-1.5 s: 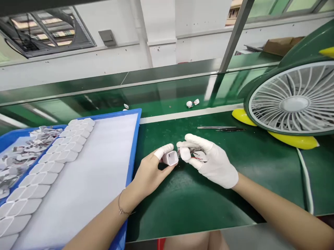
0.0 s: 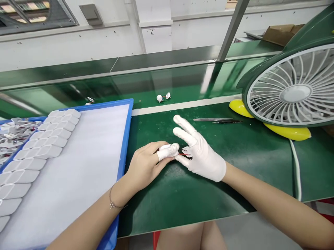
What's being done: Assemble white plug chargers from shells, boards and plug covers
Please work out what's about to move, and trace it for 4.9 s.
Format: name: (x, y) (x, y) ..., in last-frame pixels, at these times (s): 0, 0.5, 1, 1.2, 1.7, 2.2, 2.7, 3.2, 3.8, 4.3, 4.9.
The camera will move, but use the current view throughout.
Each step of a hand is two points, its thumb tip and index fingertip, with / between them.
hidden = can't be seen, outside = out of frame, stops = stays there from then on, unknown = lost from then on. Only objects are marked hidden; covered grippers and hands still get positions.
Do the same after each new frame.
white charger shell: (168, 151) (168, 152) (170, 159) (170, 162) (172, 157) (174, 157) (172, 155) (172, 158) (173, 162) (173, 163) (170, 161)
circuit board wired to white plug cover: (183, 152) (168, 133) (168, 145) (169, 148) (178, 150) (181, 150) (182, 153) (184, 158) (185, 163) (183, 164) (182, 156)
left hand: (171, 158)/(177, 149) (174, 152)/(166, 145) (176, 161)/(169, 160) (177, 162)/(168, 163) (176, 164)/(173, 148) (176, 165)/(187, 157) (176, 167)/(181, 160) unknown
right hand: (178, 151)/(174, 130) (167, 159)/(175, 142) (170, 164)/(174, 153) (169, 165)/(173, 159) (177, 152)/(172, 143) (180, 146)/(176, 145) (186, 154)/(184, 150) (193, 164)/(191, 158) (194, 166)/(192, 164) (192, 169)/(192, 165) (187, 156)/(187, 154)

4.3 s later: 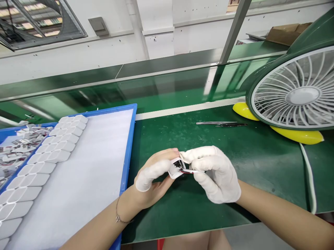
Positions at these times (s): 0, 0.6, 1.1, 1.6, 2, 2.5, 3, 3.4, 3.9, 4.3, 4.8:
white charger shell: (176, 168) (174, 166) (174, 165) (174, 166) (173, 163) (174, 163) (174, 164) (173, 166) (172, 166) (173, 162) (175, 160)
circuit board wired to white plug cover: (187, 169) (185, 161) (184, 160) (184, 160) (183, 158) (184, 159) (184, 160) (184, 161) (183, 160) (183, 158) (187, 161)
left hand: (176, 173)/(181, 161) (181, 172)/(179, 159) (179, 172)/(175, 153) (180, 170)/(177, 160) (179, 170)/(177, 158) (178, 171)/(176, 155) (180, 171)/(177, 160) (181, 171)/(177, 156) (178, 167)/(176, 158) (177, 169)/(169, 156) (176, 169)/(181, 158)
right hand: (196, 175)/(195, 171) (191, 161)/(190, 160) (192, 161)/(191, 159) (190, 161)/(190, 159) (190, 161)/(190, 157) (191, 160)/(190, 159) (190, 160)/(190, 159) (190, 161)/(190, 159) (188, 159)/(188, 159) (190, 159)/(189, 158) (207, 160)/(194, 149)

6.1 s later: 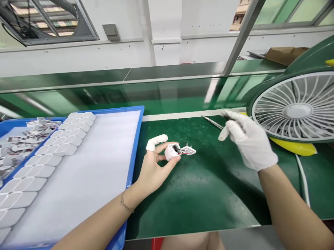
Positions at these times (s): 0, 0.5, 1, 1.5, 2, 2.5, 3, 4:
circuit board wired to white plug cover: (185, 150) (190, 157) (190, 157) (190, 158) (190, 159) (188, 158) (186, 158) (182, 153)
black tweezers: (230, 117) (191, 151) (191, 151) (191, 152) (191, 153) (191, 155) (189, 159) (186, 155)
left hand: (178, 157)/(166, 142) (180, 162)/(173, 149) (180, 162)/(173, 150) (181, 162)/(174, 151) (181, 161)/(174, 150) (180, 160)/(177, 149) (179, 160)/(180, 149) (175, 156)/(177, 144)
right hand: (228, 123)/(223, 112) (198, 150)/(190, 146) (196, 151)/(190, 147) (197, 151)/(190, 148) (196, 152)/(188, 148) (194, 155)/(187, 149) (195, 155)/(190, 152) (203, 153)/(193, 153)

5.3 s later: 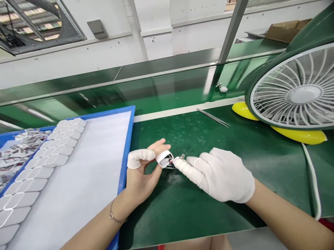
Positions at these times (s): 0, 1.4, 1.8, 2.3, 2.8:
white charger shell: (165, 159) (152, 150) (140, 148) (135, 157) (133, 158)
circuit board wired to white plug cover: (174, 160) (157, 135) (136, 137) (135, 139) (133, 138)
black tweezers: (173, 167) (197, 135) (191, 138) (185, 143) hidden
left hand: (163, 162)/(168, 150) (154, 147)/(150, 141) (135, 140)/(140, 141) (130, 146)/(139, 148) (127, 146)/(135, 152)
right hand: (192, 170)/(178, 159) (199, 139)/(196, 128) (194, 139)/(191, 133) (187, 143)/(182, 138) (184, 150)/(175, 149)

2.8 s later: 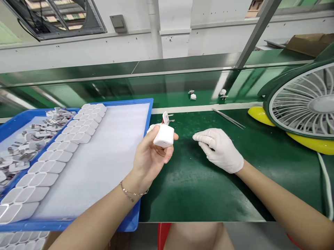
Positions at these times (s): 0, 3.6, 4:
left hand: (160, 125)/(165, 131) (28, 183)/(36, 178) (73, 149)/(75, 149)

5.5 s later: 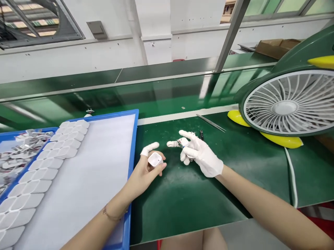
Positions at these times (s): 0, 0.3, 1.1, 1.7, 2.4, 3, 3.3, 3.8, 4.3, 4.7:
white charger shell: (155, 160) (165, 164) (165, 164) (171, 166) (162, 161) (172, 174) (170, 169) (168, 164) (171, 169) (172, 171)
circuit board wired to white plug cover: (184, 143) (183, 149) (178, 160) (179, 164) (165, 146) (169, 160) (166, 161) (170, 168) (183, 172) (182, 174)
left hand: (164, 162)/(159, 149) (168, 170)/(167, 155) (167, 167)/(168, 154) (171, 170)/(175, 157) (168, 162)/(161, 156) (176, 177)/(171, 172) (174, 172)/(165, 160) (169, 168)/(161, 151) (174, 175)/(175, 156) (173, 177)/(177, 163)
right hand: (182, 149)/(179, 135) (180, 156)/(177, 144) (181, 163)/(172, 147) (182, 167)/(171, 147) (174, 169)/(180, 154) (175, 176)/(174, 169) (176, 178)/(177, 161) (188, 164)/(196, 138) (181, 173)/(185, 167) (179, 176)/(183, 178)

